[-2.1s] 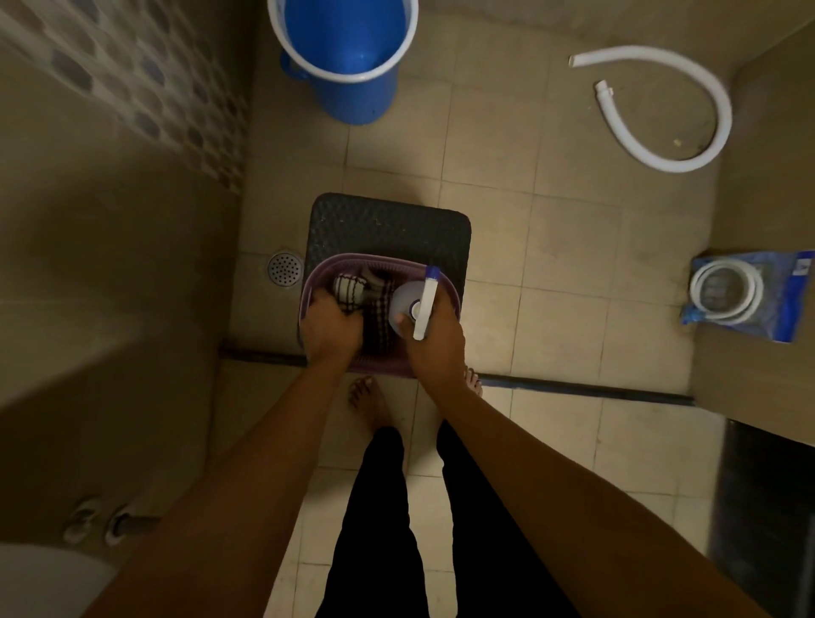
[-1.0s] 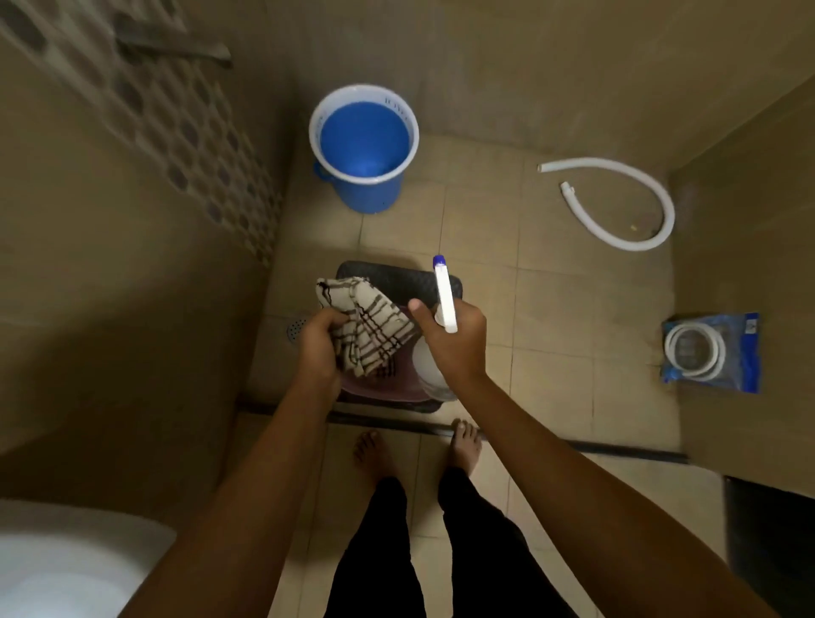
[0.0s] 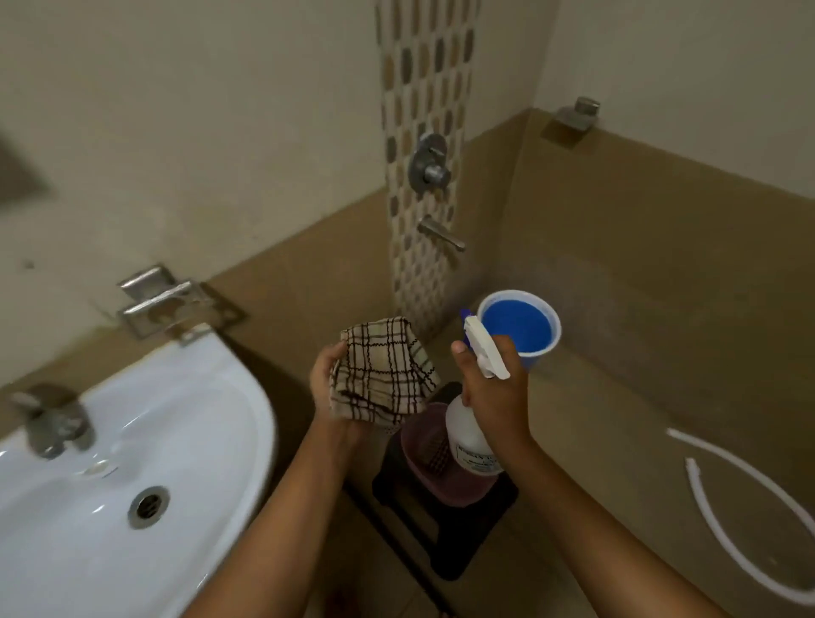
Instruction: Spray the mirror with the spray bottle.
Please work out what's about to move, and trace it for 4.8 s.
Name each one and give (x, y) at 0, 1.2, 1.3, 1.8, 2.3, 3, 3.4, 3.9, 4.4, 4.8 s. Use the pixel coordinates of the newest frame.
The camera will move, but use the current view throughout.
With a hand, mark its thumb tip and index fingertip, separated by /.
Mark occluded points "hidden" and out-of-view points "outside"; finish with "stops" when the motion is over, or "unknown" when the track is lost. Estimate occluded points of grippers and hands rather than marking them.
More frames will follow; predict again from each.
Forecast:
white spray bottle with blue nozzle: (474, 420) outside hidden hidden hidden hidden hidden hidden hidden hidden

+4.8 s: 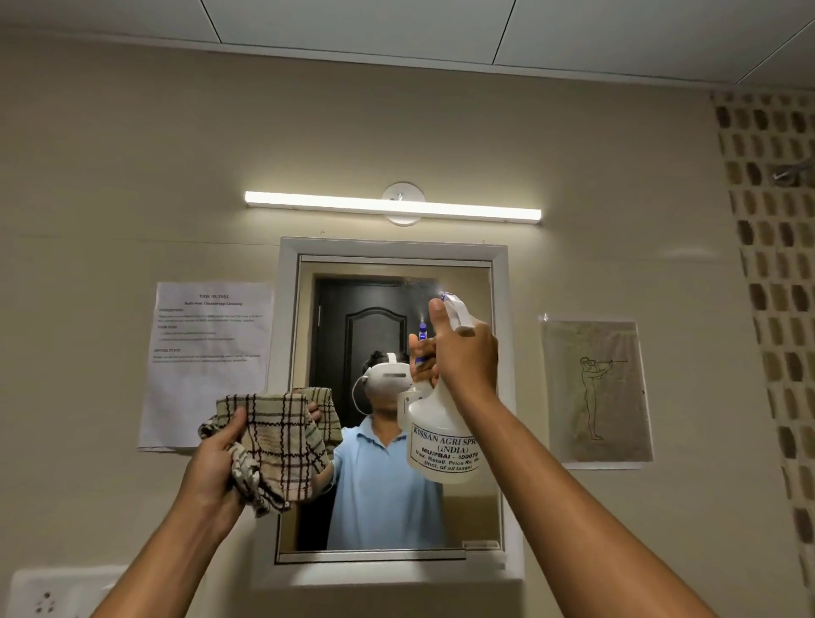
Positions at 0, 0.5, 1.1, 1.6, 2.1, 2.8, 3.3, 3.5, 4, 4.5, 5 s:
beige plaid cloth: (278, 449) (236, 470) (286, 477) (303, 493) (235, 522) (315, 533) (235, 560) (200, 576) (287, 574) (339, 599) outside
white spray bottle with blue nozzle: (443, 414) (339, 444) (439, 500) (485, 543) (320, 591) outside outside outside outside outside outside
left hand: (243, 406)/(287, 409) (212, 425)/(249, 425) (256, 435)/(288, 434) (272, 452)/(304, 447) (212, 479)/(249, 476) (283, 491)/(313, 478) (215, 514)/(255, 509) (176, 528)/(213, 529) (256, 531)/(288, 521) (314, 552)/(339, 531) outside
right hand: (434, 294)/(426, 331) (331, 317)/(333, 358) (436, 372)/(428, 402) (484, 407)/(478, 433) (315, 439)/(316, 474) (496, 483)/(495, 520) (353, 532)/(355, 568) (300, 557)/(303, 594) (445, 551)/(444, 585) (494, 571)/outside outside

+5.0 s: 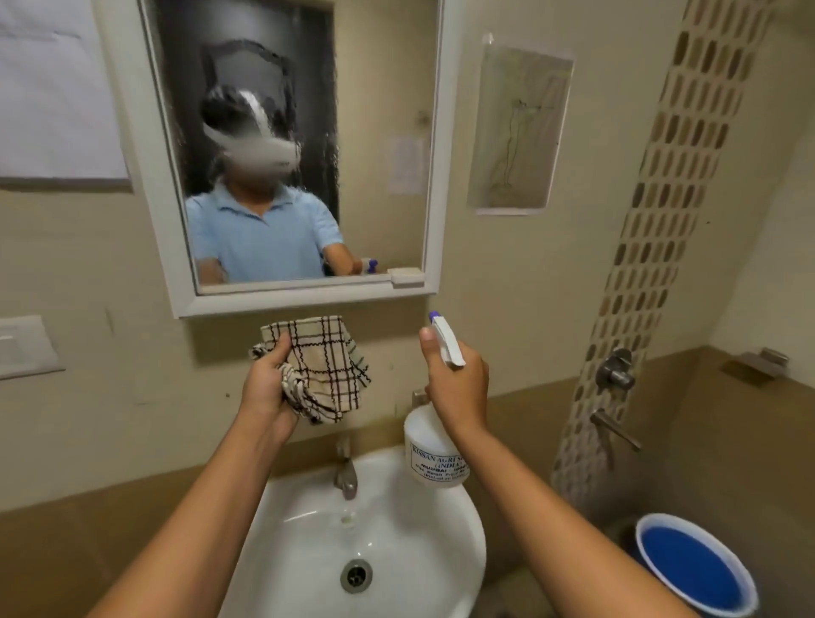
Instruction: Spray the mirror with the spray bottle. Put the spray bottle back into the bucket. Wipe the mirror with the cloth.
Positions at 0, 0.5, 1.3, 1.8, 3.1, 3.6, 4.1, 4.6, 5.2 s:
beige plaid cloth: (321, 367) (457, 446) (608, 526) (603, 562) (599, 582) (630, 574) (627, 542) (558, 492) (390, 366)
white spray bottle with blue nozzle: (437, 427) (547, 481) (715, 591) outside outside outside outside hidden hidden
left hand: (292, 336)/(323, 334) (440, 424)/(460, 423) (597, 500)/(614, 509) (596, 535)/(612, 550) (593, 560)/(615, 572) (627, 546)/(648, 565) (625, 520)/(624, 520) (544, 469)/(551, 469) (375, 319)/(373, 335)
right hand: (427, 330)/(438, 366) (542, 397)/(555, 441) (727, 572)/(736, 604) outside outside (643, 556)/(643, 555) (634, 528)/(629, 523) (560, 482)/(556, 473) (389, 356)/(377, 345)

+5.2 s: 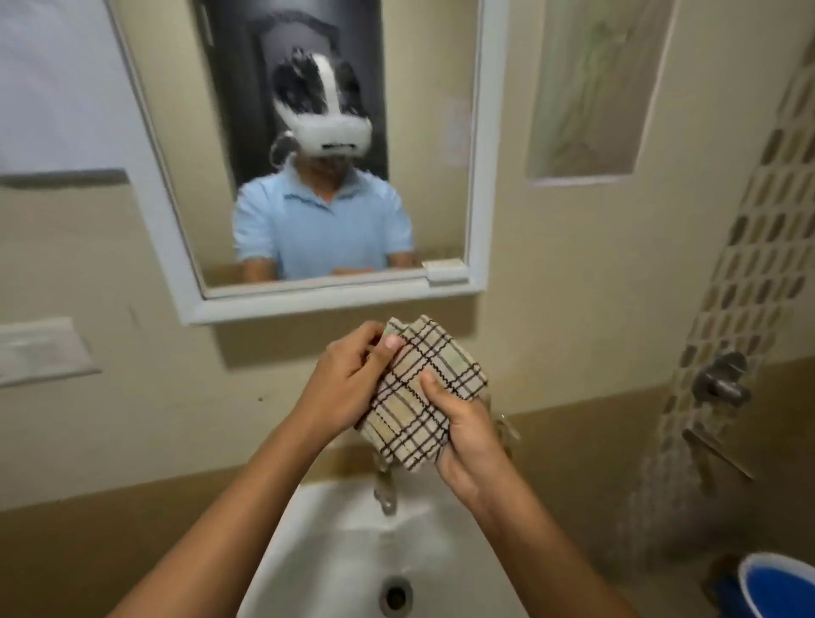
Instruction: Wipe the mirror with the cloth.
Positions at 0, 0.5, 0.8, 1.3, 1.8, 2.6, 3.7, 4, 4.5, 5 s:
beige plaid cloth: (418, 390) (413, 126) outside outside outside outside outside outside outside outside
left hand: (397, 333)/(399, 349) (196, 45)/(200, 20) outside outside outside outside outside outside outside (101, 49)/outside
right hand: (417, 377)/(405, 360) (420, 91)/(438, 82) outside outside outside outside outside outside outside (176, 73)/outside

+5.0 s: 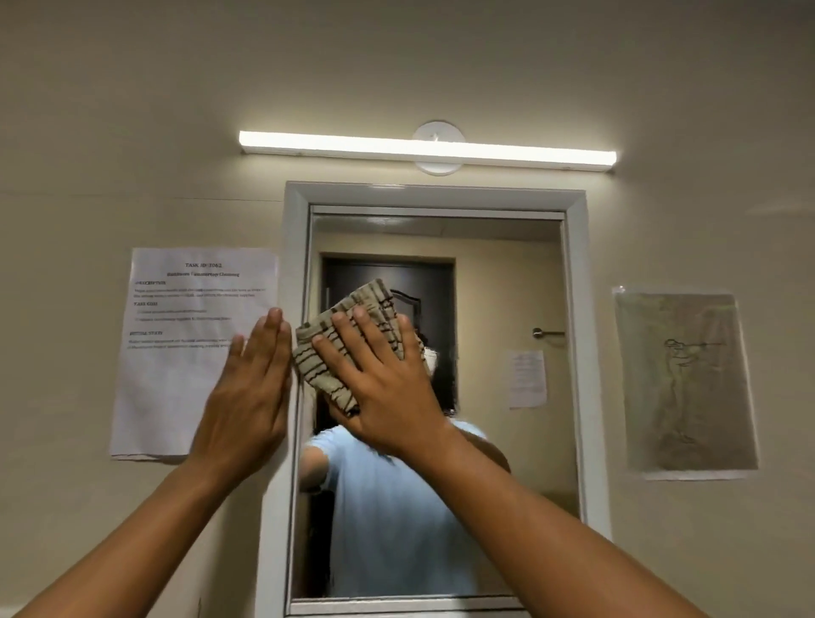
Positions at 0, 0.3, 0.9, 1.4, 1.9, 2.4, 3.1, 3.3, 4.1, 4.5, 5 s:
beige plaid cloth: (349, 342) (483, 298) (467, 336) (342, 392) (487, 369) (540, 471) (337, 457) (362, 509) (489, 513) (336, 495) (404, 547)
left hand: (284, 382)/(285, 323) (282, 387)/(291, 326) (279, 404)/(288, 339) (282, 426)/(279, 367) (282, 446)/(287, 372) (277, 451)/(283, 384) (275, 502)/(270, 436) (275, 511)/(278, 442) (276, 516)/(279, 448) (268, 519)/(269, 454) (255, 595)/(274, 506)
right hand: (330, 396)/(325, 334) (455, 335)/(467, 281) (414, 360)/(449, 309) (299, 447)/(314, 375) (456, 410)/(468, 352) (488, 495)/(529, 442) (293, 511)/(311, 439) (343, 578)/(336, 502) (432, 538)/(474, 480) (281, 535)/(316, 466) (377, 604)/(387, 529)

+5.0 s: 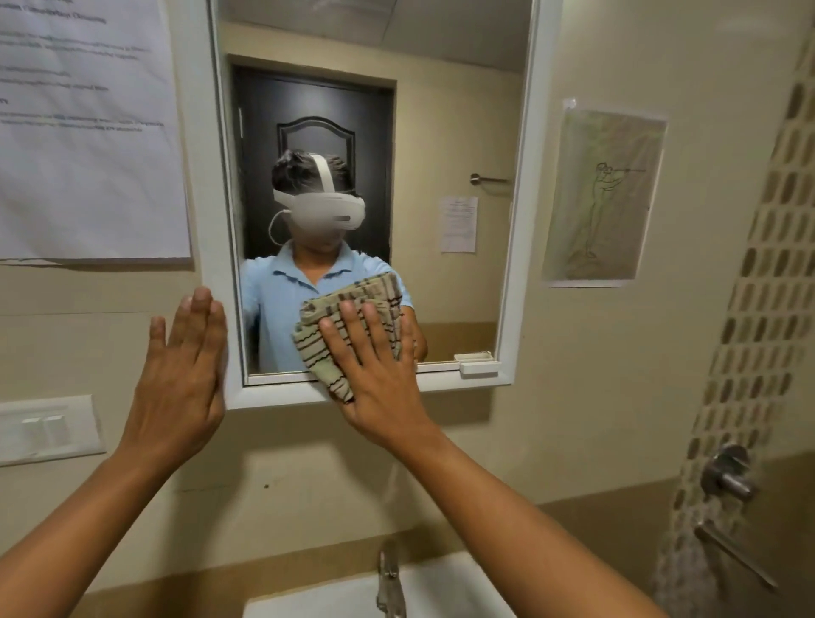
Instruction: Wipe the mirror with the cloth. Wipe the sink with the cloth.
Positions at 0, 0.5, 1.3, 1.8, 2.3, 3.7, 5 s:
beige plaid cloth: (349, 331) (466, 292) (390, 352) outside outside (470, 587) (468, 578)
left hand: (210, 371)/(216, 298) (215, 385)/(222, 309) (271, 386)/(258, 323) (368, 607)/(376, 582) outside outside outside
right hand: (327, 373)/(333, 318) (428, 317)/(461, 269) (386, 352)/(397, 329) (366, 613)/(342, 589) outside outside/(458, 579) (465, 614)/(457, 560)

